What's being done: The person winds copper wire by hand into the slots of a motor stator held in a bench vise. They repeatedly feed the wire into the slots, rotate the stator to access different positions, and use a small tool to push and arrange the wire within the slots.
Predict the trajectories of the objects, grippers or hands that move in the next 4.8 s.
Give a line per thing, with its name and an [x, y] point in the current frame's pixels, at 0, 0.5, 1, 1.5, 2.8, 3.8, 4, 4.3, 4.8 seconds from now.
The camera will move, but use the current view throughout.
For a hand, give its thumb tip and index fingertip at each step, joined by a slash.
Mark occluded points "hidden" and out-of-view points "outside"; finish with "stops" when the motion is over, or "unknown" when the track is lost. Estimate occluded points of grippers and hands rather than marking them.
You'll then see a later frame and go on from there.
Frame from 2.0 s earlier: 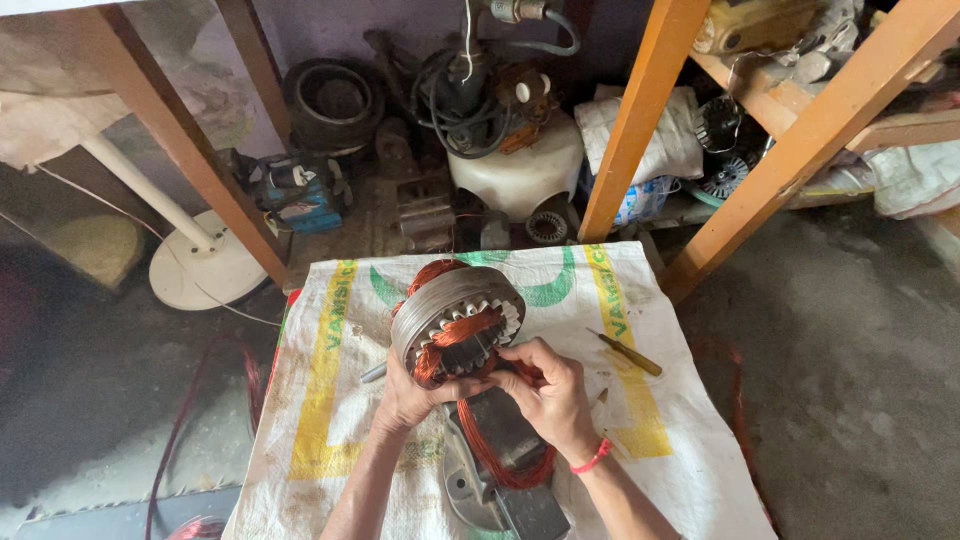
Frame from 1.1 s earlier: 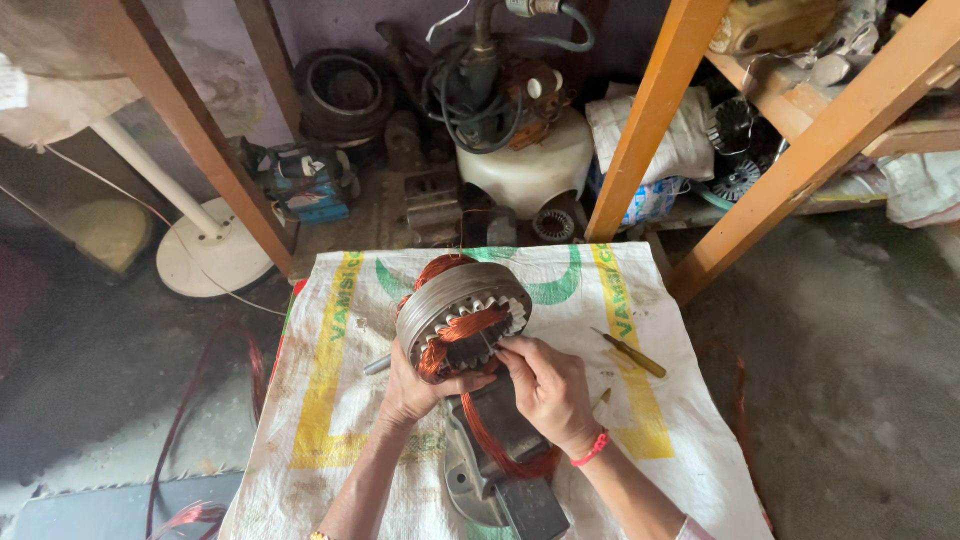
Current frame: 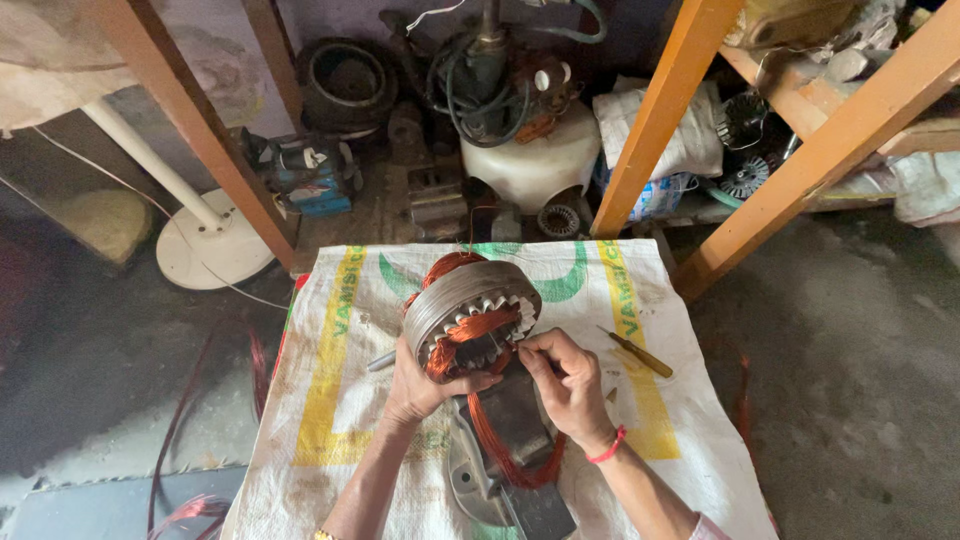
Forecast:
flat wooden stick: [610, 396] [610, 396] hidden hidden [603, 383] [492, 356] [495, 359] [500, 364] [509, 372]
thin metal pick: [510, 347] [514, 344] [613, 344] hidden hidden hidden hidden hidden hidden
right hand: [525, 353]/[523, 356] [530, 355]/[527, 353] [625, 362]/[623, 345] [587, 396]/[587, 386] [601, 388]/[607, 381] [500, 358]/[500, 359] [498, 357]/[504, 362] [504, 354]/[507, 356] [515, 378]/[517, 375]

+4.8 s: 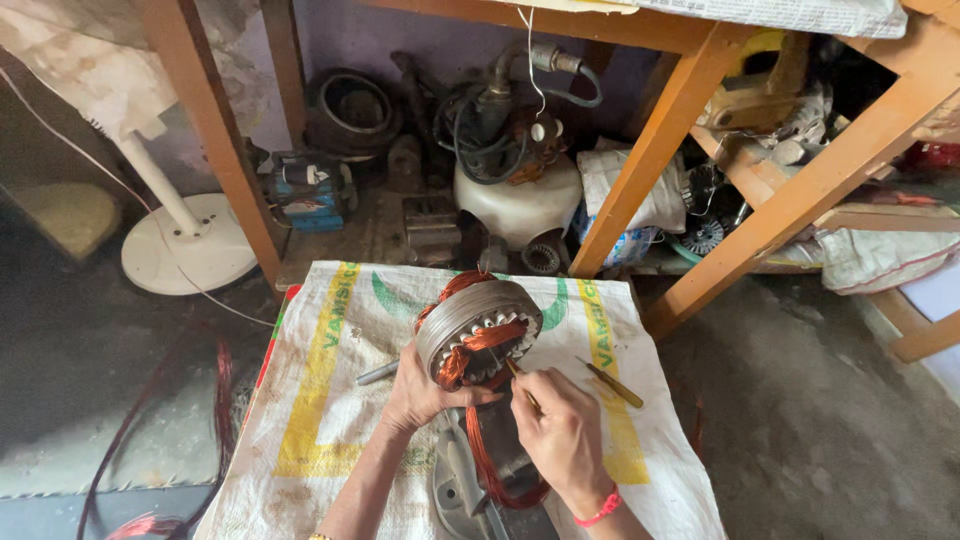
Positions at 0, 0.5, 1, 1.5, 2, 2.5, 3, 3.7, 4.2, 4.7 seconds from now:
flat wooden stick: [519, 376] [514, 367] [514, 372] [515, 377] [508, 371] [501, 365] [517, 374] [510, 371] [513, 376] [516, 380]
left hand: [491, 398]/[471, 338] [490, 396]/[473, 343] [492, 398]/[472, 339] [491, 398]/[474, 343] [487, 398]/[468, 340] [436, 407]/[459, 327] [406, 363]/[436, 328] [458, 313]/[471, 311] [448, 314]/[458, 315] [448, 315]/[457, 315]
right hand: [516, 386]/[519, 384] [502, 355]/[502, 351] [519, 388]/[521, 388] [511, 375]/[513, 371] [496, 359]/[499, 363] [506, 373]/[510, 374] [518, 394]/[521, 396] [515, 386]/[516, 380] [506, 360]/[507, 360] [520, 397]/[520, 391]

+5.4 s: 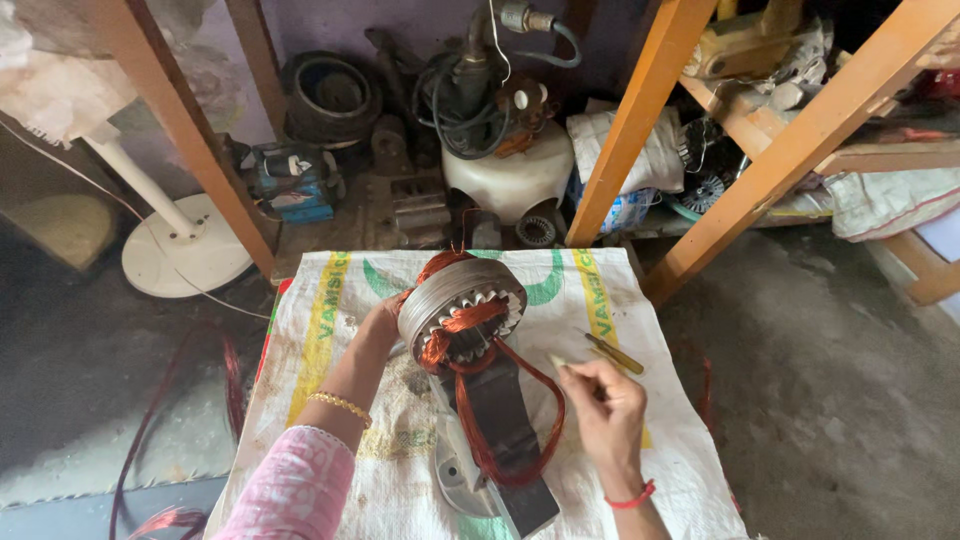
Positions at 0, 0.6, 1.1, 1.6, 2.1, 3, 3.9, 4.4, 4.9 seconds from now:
copper wire coil: [507, 423] [507, 423] [533, 408] [518, 427] [517, 423] [500, 429] [517, 443] [525, 467] [513, 459]
flat wooden stick: [570, 370] [585, 408] stops
left hand: [442, 293]/[449, 291] [439, 294]/[444, 291] [439, 295]/[444, 292] [440, 294]/[445, 289] [442, 293]/[445, 287] [441, 293]/[443, 285] [344, 316]/[338, 302] [524, 413]/[565, 355] [531, 401]/[540, 391]
right hand: [565, 371]/[565, 371] [525, 359]/[495, 343] [525, 352]/[516, 345] [522, 362]/[516, 362] [500, 357]/[504, 329] [510, 363]/[501, 338] [526, 381]/[516, 371] [537, 413]/[533, 398] [497, 490]/[506, 435]

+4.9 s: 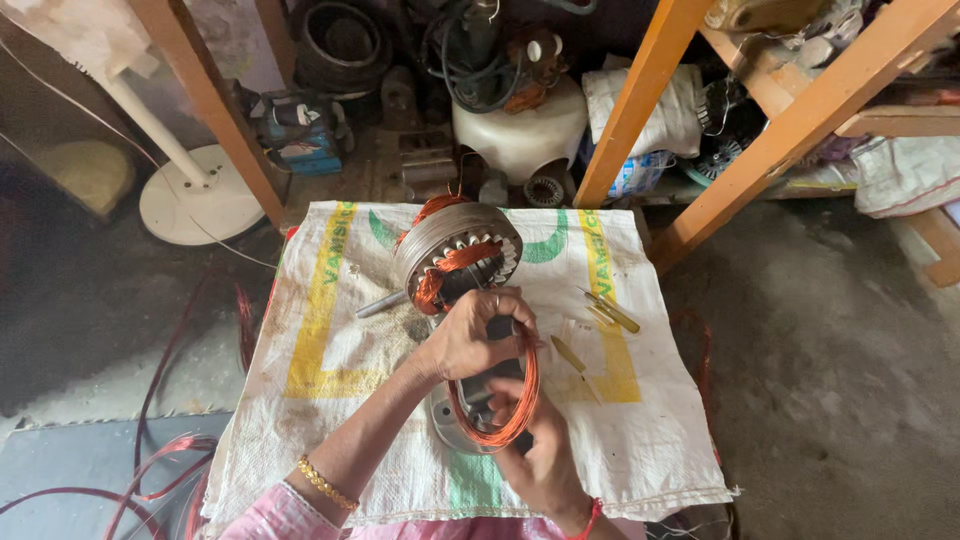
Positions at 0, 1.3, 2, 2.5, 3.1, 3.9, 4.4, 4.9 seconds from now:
copper wire coil: [494, 390] [487, 286] [484, 306] [476, 284] [480, 309] stops
left hand: [521, 345]/[530, 337] [466, 327]/[481, 334] [492, 350]/[489, 332] [455, 314]/[479, 326] [438, 307]/[458, 331] [452, 296]/[470, 337] [451, 293]/[464, 323] [460, 291]/[483, 317]
right hand: [484, 428]/[495, 377] [512, 263]/[507, 267] [516, 291]/[512, 279] [516, 286]/[512, 262] [529, 270]/[491, 298] [473, 278]/[490, 308] [493, 268]/[495, 298] [513, 304]/[515, 296]

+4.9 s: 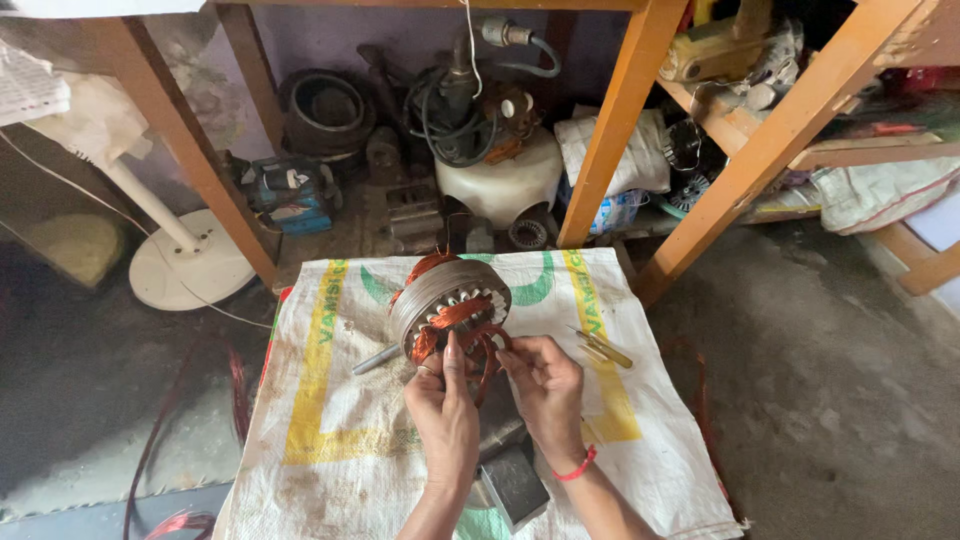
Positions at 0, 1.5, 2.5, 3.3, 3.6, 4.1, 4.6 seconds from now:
left hand: [452, 346]/[476, 369] [414, 294]/[412, 270] [444, 278]/[463, 264] [445, 284]/[466, 271] [445, 293]/[467, 271] [447, 288]/[464, 267] [440, 297]/[465, 270]
right hand: [504, 353]/[505, 345] [487, 331]/[500, 339] [497, 339]/[496, 334] [483, 365]/[494, 339] [491, 368]/[482, 338] [489, 364]/[486, 340] [489, 359]/[487, 341]

